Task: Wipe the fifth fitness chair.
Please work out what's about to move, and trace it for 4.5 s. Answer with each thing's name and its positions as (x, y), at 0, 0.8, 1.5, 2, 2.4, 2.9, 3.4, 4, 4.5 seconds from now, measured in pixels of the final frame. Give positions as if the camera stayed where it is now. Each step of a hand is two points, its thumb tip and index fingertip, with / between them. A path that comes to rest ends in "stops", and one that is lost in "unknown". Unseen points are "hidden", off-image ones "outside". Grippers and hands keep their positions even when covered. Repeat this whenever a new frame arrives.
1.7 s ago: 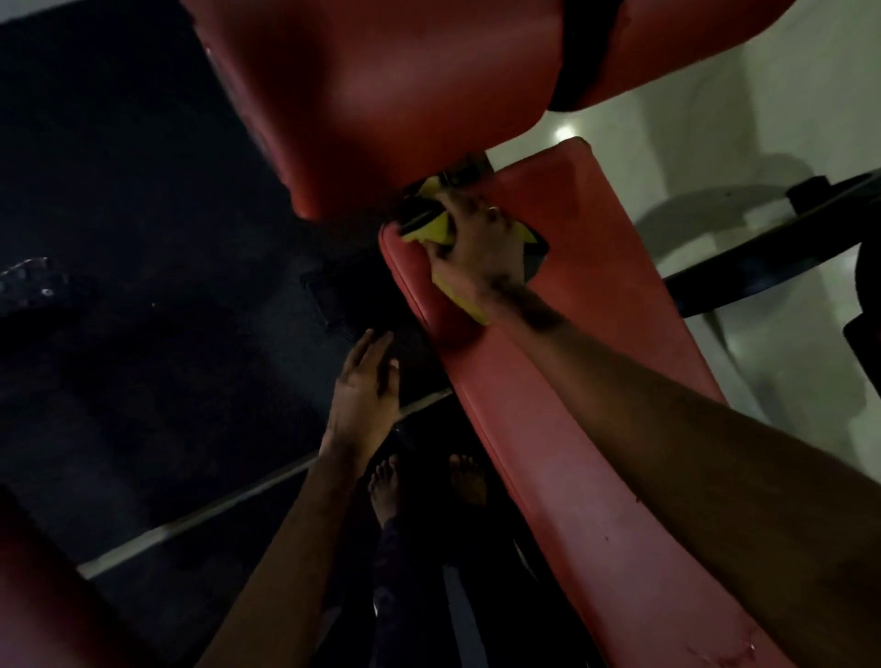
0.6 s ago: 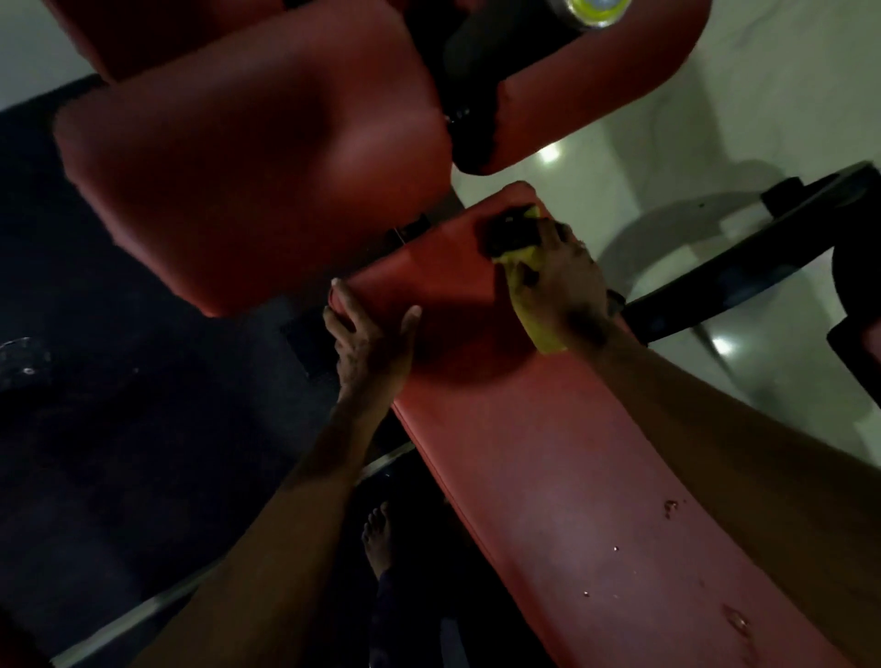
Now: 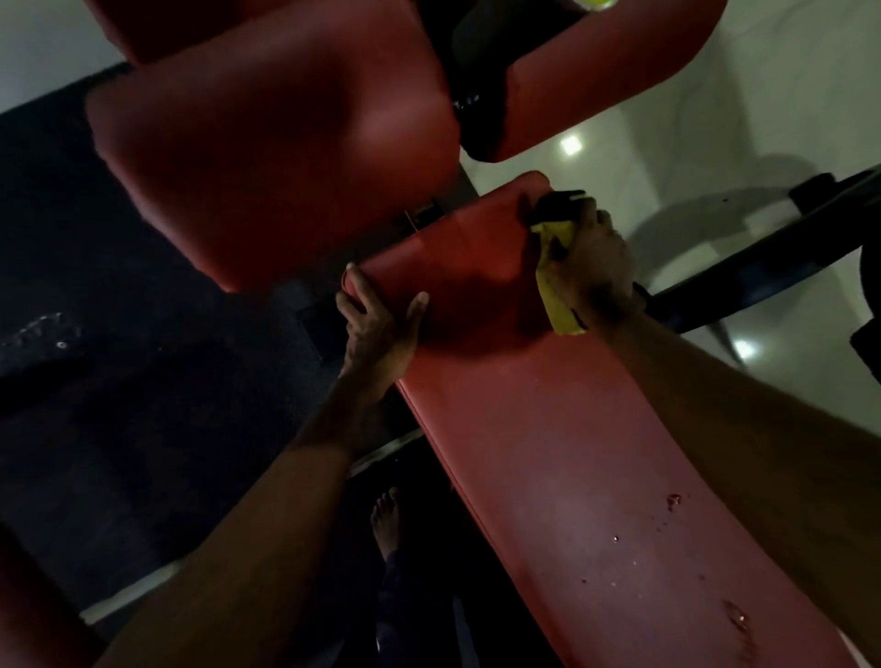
yellow and black cleaning cloth: (569, 256) (443, 397) (585, 373) (563, 259) (616, 323) (648, 399) (662, 455) (524, 489) (487, 504)
left hand: (424, 299)/(355, 275) (344, 281)/(355, 269) (455, 262)/(428, 216) (470, 269)/(429, 218) (469, 270)/(449, 219) (579, 279)/(590, 240) (578, 280)/(590, 241) (582, 276)/(592, 241) (612, 314)/(628, 289)
right hand: (548, 241)/(582, 209) (425, 435)/(394, 383) (549, 367)/(570, 330) (534, 244)/(557, 211) (599, 298)/(623, 276) (633, 358)/(665, 347) (643, 418)/(685, 407) (494, 453)/(555, 465) (467, 502)/(534, 515)

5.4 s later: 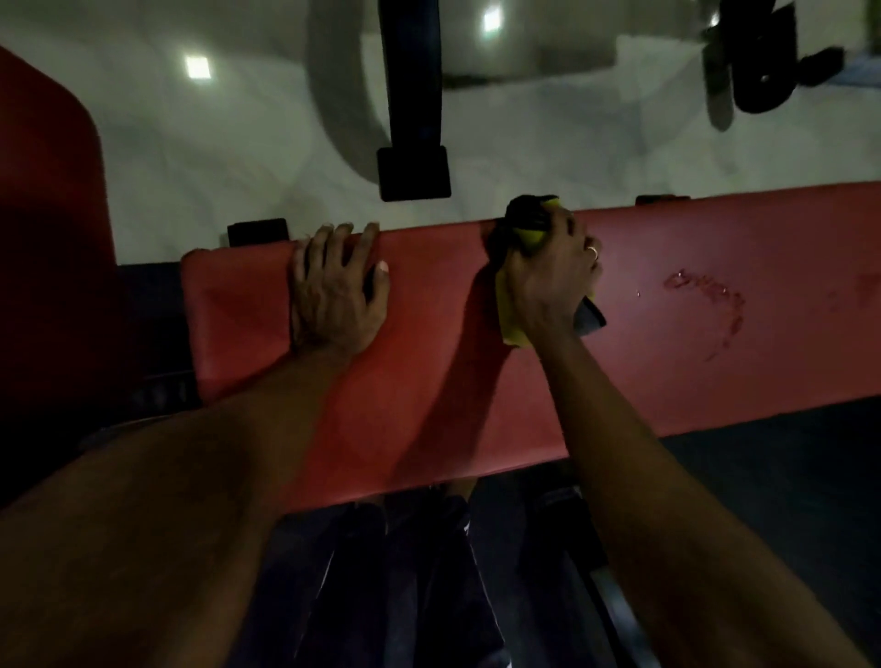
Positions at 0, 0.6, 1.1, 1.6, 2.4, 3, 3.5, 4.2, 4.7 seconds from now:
yellow and black cleaning cloth: (541, 269) (549, 287) (575, 375) (611, 431) (589, 249) (621, 355) (613, 440) (639, 379) (660, 315)
left hand: (375, 263)/(363, 224) (376, 264)/(366, 226) (378, 264)/(366, 226) (461, 259)/(454, 213) (460, 256)/(455, 211) (460, 260)/(456, 216) (466, 258)/(462, 216) (528, 247)/(516, 204) (525, 249)/(523, 207)
right hand: (517, 250)/(548, 215) (521, 274)/(553, 228) (542, 377)/(586, 335) (601, 434)/(646, 394) (569, 227)/(585, 192) (604, 341)/(642, 308) (611, 448)/(654, 409) (624, 356)/(674, 337) (622, 283)/(667, 263)

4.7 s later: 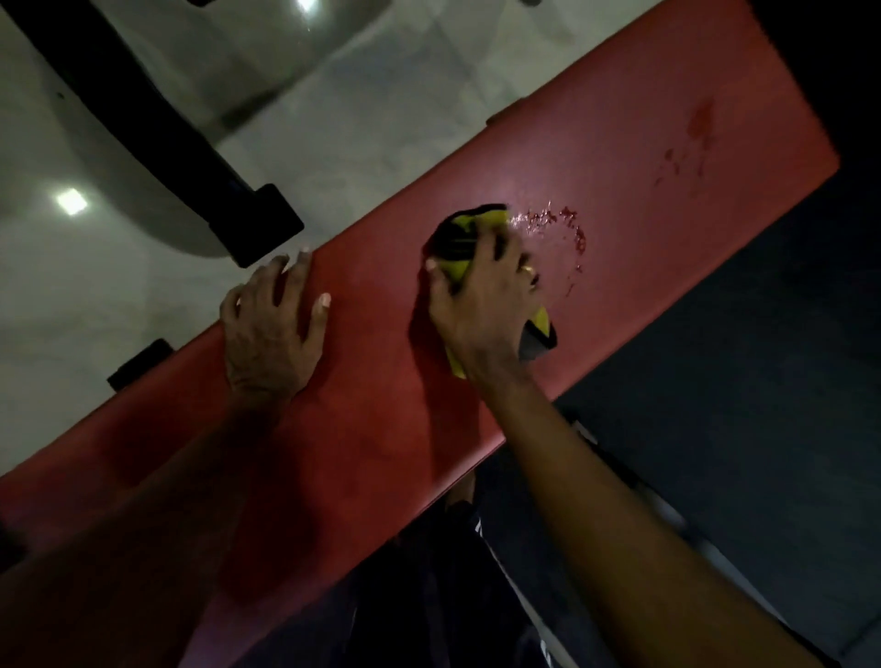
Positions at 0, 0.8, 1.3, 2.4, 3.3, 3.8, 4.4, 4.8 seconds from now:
yellow and black cleaning cloth: (486, 287) (415, 228) (488, 267) (547, 348) (509, 174) (501, 170) (625, 276) (595, 360)
left hand: (318, 295)/(293, 253) (313, 295)/(290, 250) (312, 294)/(290, 252) (414, 227)/(376, 188) (411, 231)/(378, 189) (412, 236)/(379, 195) (415, 232)/(383, 194) (486, 194)/(451, 149)
right hand: (429, 277)/(466, 228) (380, 223)/(393, 172) (447, 275)/(469, 215) (537, 357)/(555, 297) (475, 167)/(480, 117) (477, 165)/(477, 115) (618, 276)/(651, 229) (582, 359)/(628, 315)

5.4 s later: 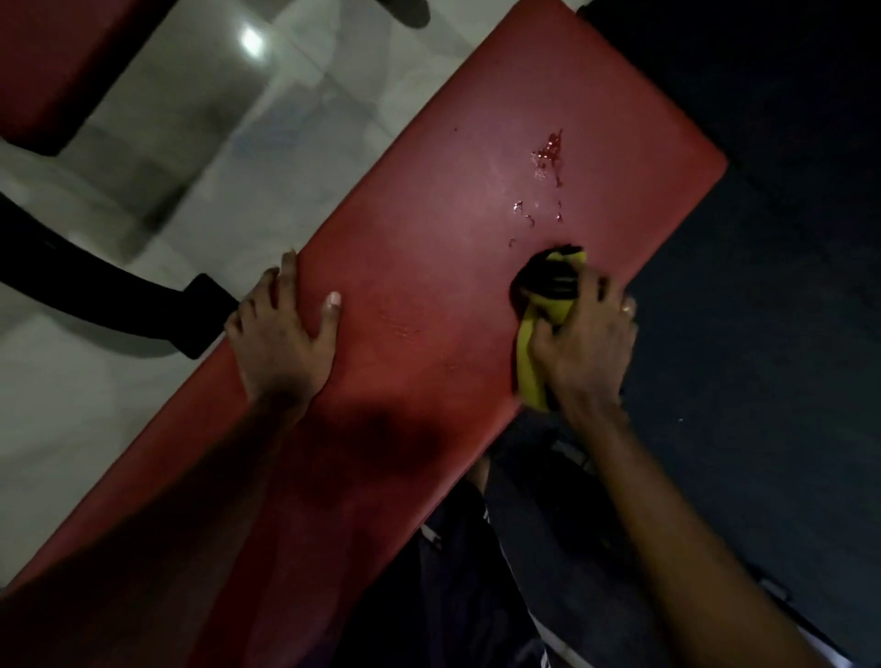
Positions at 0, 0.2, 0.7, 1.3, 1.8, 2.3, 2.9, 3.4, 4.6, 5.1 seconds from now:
yellow and black cleaning cloth: (553, 324) (521, 296) (447, 255) (409, 185) (499, 216) (557, 277) (565, 227) (539, 132) (510, 64) (592, 61)
left hand: (330, 298)/(284, 255) (328, 294)/(281, 252) (330, 296)/(282, 254) (334, 297)/(286, 254) (332, 297)/(290, 255) (410, 196)/(383, 153) (407, 192)/(378, 146) (403, 198)/(373, 148) (415, 181)/(387, 143) (465, 102)/(437, 85)
right hand: (539, 310)/(578, 263) (484, 297)/(505, 240) (413, 255)/(421, 193) (350, 160)/(375, 128) (453, 200)/(485, 159) (514, 291)/(557, 241) (539, 221)/(555, 164) (516, 123)/(530, 69) (459, 51)/(462, 10) (558, 29)/outside

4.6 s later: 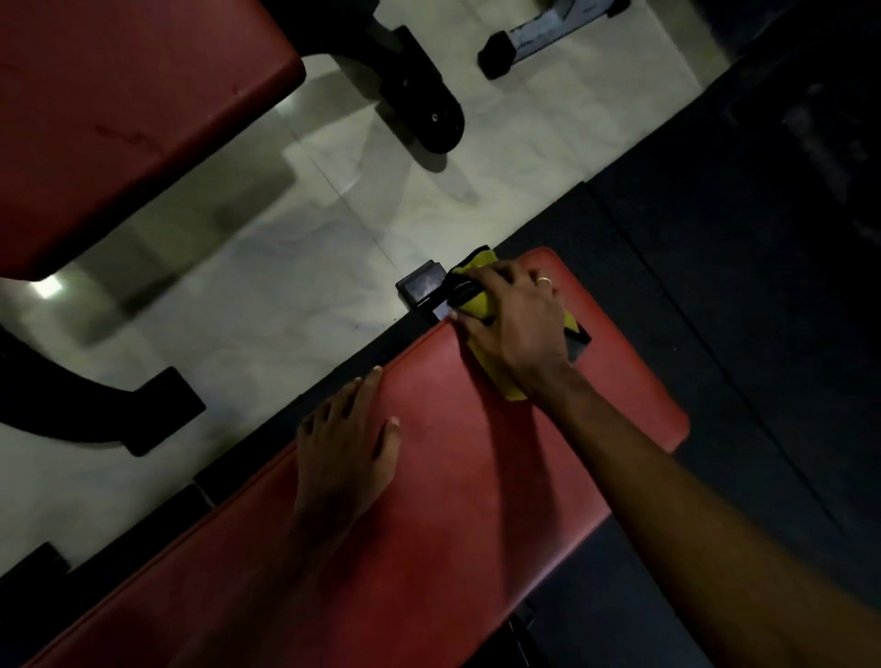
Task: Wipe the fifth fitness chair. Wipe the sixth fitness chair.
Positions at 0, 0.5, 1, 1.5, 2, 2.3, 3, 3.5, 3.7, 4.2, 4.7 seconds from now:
yellow and black cleaning cloth: (505, 321) (579, 322) (607, 432) (669, 433) (641, 484) (634, 361) (601, 326) (775, 172) outside hidden hidden
left hand: (400, 411)/(379, 361) (459, 343)/(437, 309) (475, 324)/(455, 294) (545, 289)/(523, 248) (536, 287)/(519, 245) (534, 290)/(516, 247) (539, 291)/(517, 251) (557, 256)/(500, 224) (555, 175)/(349, 118) unknown
right hand: (460, 302)/(469, 263) (553, 291)/(575, 262) (584, 434)/(603, 383) (664, 406)/(692, 386) (624, 456)/(645, 425) (613, 322)/(627, 298) (587, 291)/(599, 271) (728, 133)/(694, 98) outside unknown

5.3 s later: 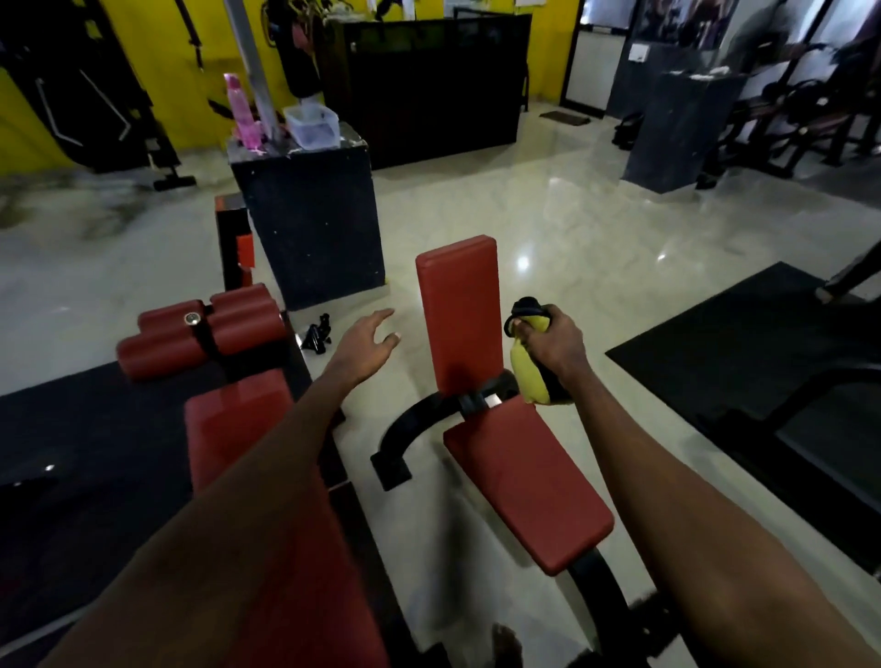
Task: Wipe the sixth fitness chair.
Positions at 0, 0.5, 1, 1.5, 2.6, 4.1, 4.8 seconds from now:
yellow and black cleaning cloth: (533, 353) (546, 287) (509, 251) (471, 247) (462, 247) (419, 297) (434, 352)
left hand: (395, 332)/(390, 308) (414, 290)/(405, 271) (412, 258)/(403, 243) (428, 254)/(422, 247) (416, 246)/(426, 247) (455, 251)/(465, 239) (455, 249)/(463, 239)
right hand: (519, 320)/(530, 314) (533, 261)/(541, 259) (495, 228)/(503, 230) (453, 234)/(462, 228) (452, 247)/(460, 235) (437, 293)/(447, 306) (445, 351)/(445, 369)

